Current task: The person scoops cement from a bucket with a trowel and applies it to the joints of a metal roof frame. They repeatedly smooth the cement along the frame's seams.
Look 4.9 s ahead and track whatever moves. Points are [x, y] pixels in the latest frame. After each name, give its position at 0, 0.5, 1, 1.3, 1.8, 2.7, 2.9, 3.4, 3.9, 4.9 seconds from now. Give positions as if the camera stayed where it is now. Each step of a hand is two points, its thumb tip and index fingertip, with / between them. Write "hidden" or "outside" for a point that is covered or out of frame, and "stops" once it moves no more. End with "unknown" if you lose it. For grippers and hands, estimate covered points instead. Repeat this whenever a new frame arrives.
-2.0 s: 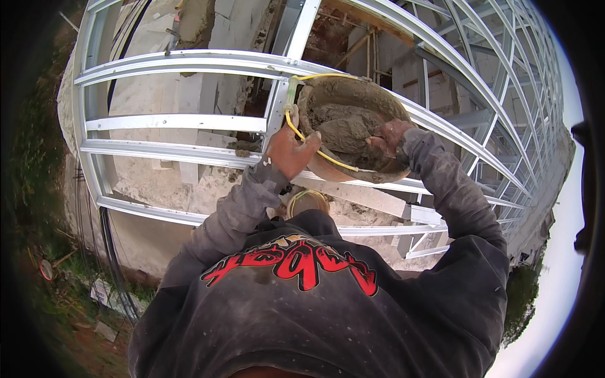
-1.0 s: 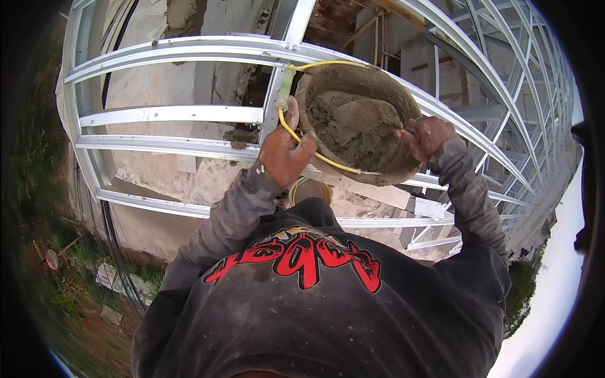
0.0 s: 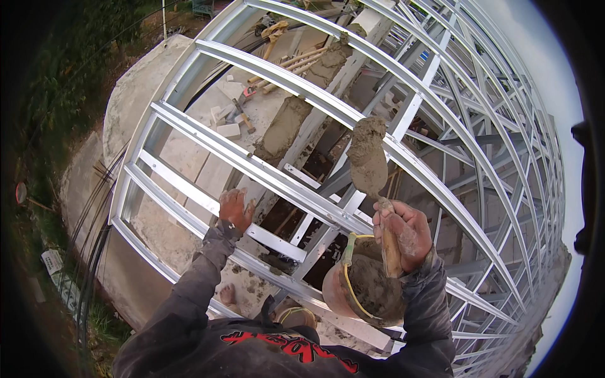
wooden-handled cement trowel: [373, 180] [335, 88] [350, 88] [342, 87] [340, 76] [352, 35] [364, 68] [358, 56] [430, 195] [385, 292]
left hand: [251, 202]/[245, 189] [256, 211]/[251, 209] [255, 214]/[252, 211] [254, 214]/[251, 210] [255, 214]/[251, 212] [255, 218]/[252, 212] [256, 218]/[252, 213] [254, 218]/[250, 213] [251, 214]/[248, 210] [250, 216]/[245, 212]
right hand: [386, 214]/[377, 209] [319, 104]/[321, 97] [362, 115]/[365, 101] [354, 111]/[356, 97] [353, 83]/[360, 86] [381, 48]/[368, 38] [395, 70]/[382, 66] [377, 63]/[376, 58] [439, 224]/[446, 224] [401, 300]/[405, 292]

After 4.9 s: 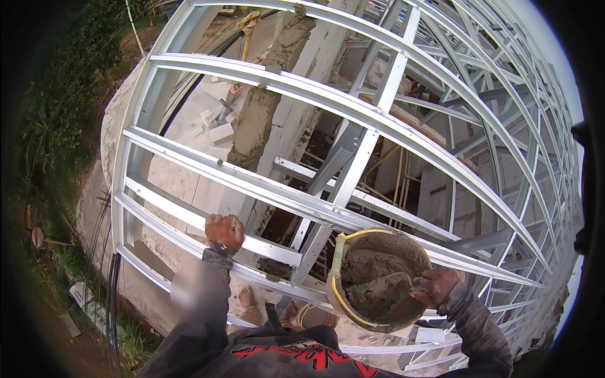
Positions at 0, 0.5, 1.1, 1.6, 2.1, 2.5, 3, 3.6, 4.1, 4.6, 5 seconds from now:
wooden-handled cement trowel: [395, 288] [389, 284] [383, 301] [316, 162] [300, 30] [313, 45] [307, 37] [292, 34] [322, 44] [308, 59] [303, 51]
left hand: [239, 224]/[234, 220] [235, 219]/[232, 216] [236, 219]/[232, 216] [247, 219]/[241, 222] stops
right hand: [413, 297]/[418, 286] [411, 292]/[415, 293] [409, 315]/[417, 317] [346, 224]/[329, 194] [280, 43]/[290, 48] [313, 49]/[306, 59] [296, 67]/[308, 68] [308, 54]/[312, 51] [342, 47]/[326, 49] [327, 58]/[304, 62] [314, 58]/[296, 63]

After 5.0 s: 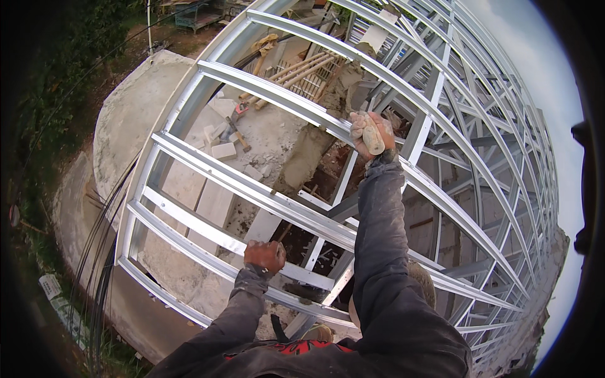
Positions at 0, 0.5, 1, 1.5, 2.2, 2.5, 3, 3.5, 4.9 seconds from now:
wooden-handled cement trowel: [361, 104] [348, 116] [445, 263] [399, 304] [401, 281] [406, 298] [401, 300] [394, 298] [405, 312]
cement bucket with yellow handle: [391, 297] [391, 297] [391, 297] [391, 297] [436, 332] [442, 328] [446, 326] [449, 331] [411, 325]
left hand: [281, 250]/[274, 249] [281, 249]/[274, 250] [278, 248]/[271, 246] [292, 258]/[283, 244] [377, 307]/[367, 277] [377, 308]/[368, 279] [378, 315]/[369, 281] [377, 333]/[373, 298] [370, 345]/[377, 321]
right hand: [369, 112]/[353, 113] [352, 118]/[351, 130] [455, 291]/[459, 289] [402, 314]/[407, 313] [412, 289]/[418, 281] [422, 298]/[424, 288] [419, 300]/[418, 293] [404, 305]/[412, 302] [415, 321]/[419, 321]

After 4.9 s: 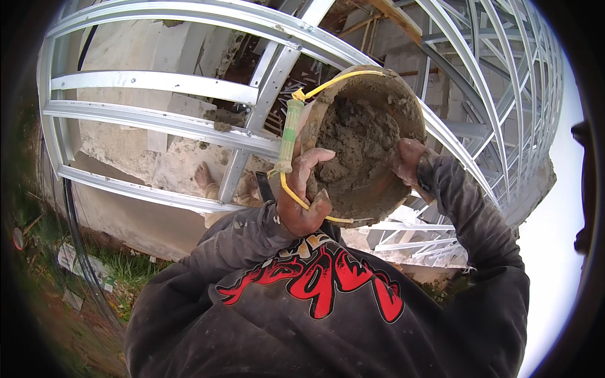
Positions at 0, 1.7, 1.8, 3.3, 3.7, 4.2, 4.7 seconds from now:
wooden-handled cement trowel: [378, 151] [362, 137] [365, 143] [359, 155] [372, 122] [379, 128] [380, 109]
cement bucket with yellow handle: [357, 146] [364, 132] [363, 131] [365, 128] [369, 126] [388, 140] [382, 150]
left hand: [316, 197]/[323, 155] [329, 179]/[304, 118] [333, 177]/[306, 116] [333, 162]/[304, 104] [337, 160]/[305, 104] [349, 161]/[307, 99] [328, 151]/[300, 98]
right hand: [393, 169]/[399, 170] [391, 151]/[397, 139] [392, 155]/[398, 144] [372, 160]/[385, 156] [398, 151]/[406, 145] [403, 143]/[412, 143] [398, 129]/[408, 128]

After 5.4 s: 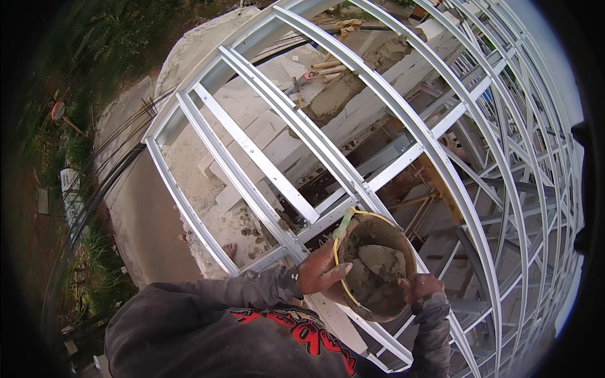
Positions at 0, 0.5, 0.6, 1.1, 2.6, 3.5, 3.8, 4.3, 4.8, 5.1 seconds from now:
wooden-handled cement trowel: [389, 266] [370, 281] [376, 280] [391, 264] [343, 92] [415, 83] [406, 76] [393, 66] [406, 59] [423, 73]
left hand: [349, 267]/[350, 230] [348, 265]/[346, 230] [347, 266]/[345, 231] [342, 266]/[342, 230] [298, 117]/[296, 100] [299, 106]/[297, 105] [297, 104]/[294, 104] stops
right hand: [396, 284]/[406, 286] [390, 284]/[398, 286] [393, 287]/[403, 285] [396, 285]/[405, 287] [352, 109]/[342, 109] [414, 87]/[409, 98] [412, 89]/[416, 102] [408, 75]/[415, 81] [420, 64]/[427, 71] [434, 77]/[427, 87]

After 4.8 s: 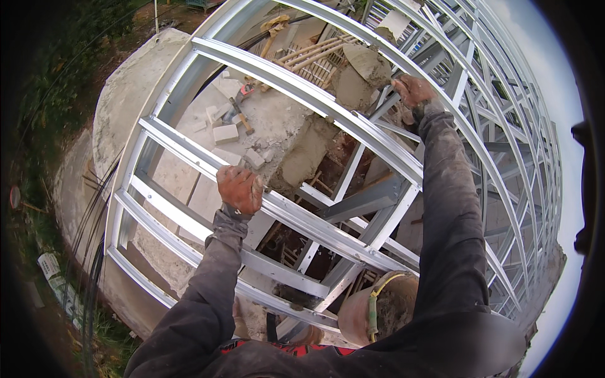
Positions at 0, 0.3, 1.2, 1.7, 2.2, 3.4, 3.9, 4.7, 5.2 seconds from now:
wooden-handled cement trowel: [376, 73] [404, 94] [395, 94] [382, 51] [367, 38] [411, 302] [390, 319] [401, 314] [391, 318]
left hand: [261, 180]/[256, 176] [260, 178]/[255, 176] [260, 180]/[256, 177] [265, 184]/[263, 180] [270, 188]/[265, 181] [256, 154]/[237, 157] [247, 150]/[231, 155] [248, 157]/[233, 164] [249, 154]/[233, 157]
right hand: [396, 78]/[402, 82] [418, 98]/[410, 110] [415, 99]/[410, 110] [411, 69]/[403, 58] [394, 48]/[387, 42] [415, 325]/[421, 320] [409, 323]/[417, 322] [415, 327]/[420, 320] [407, 327]/[413, 325]

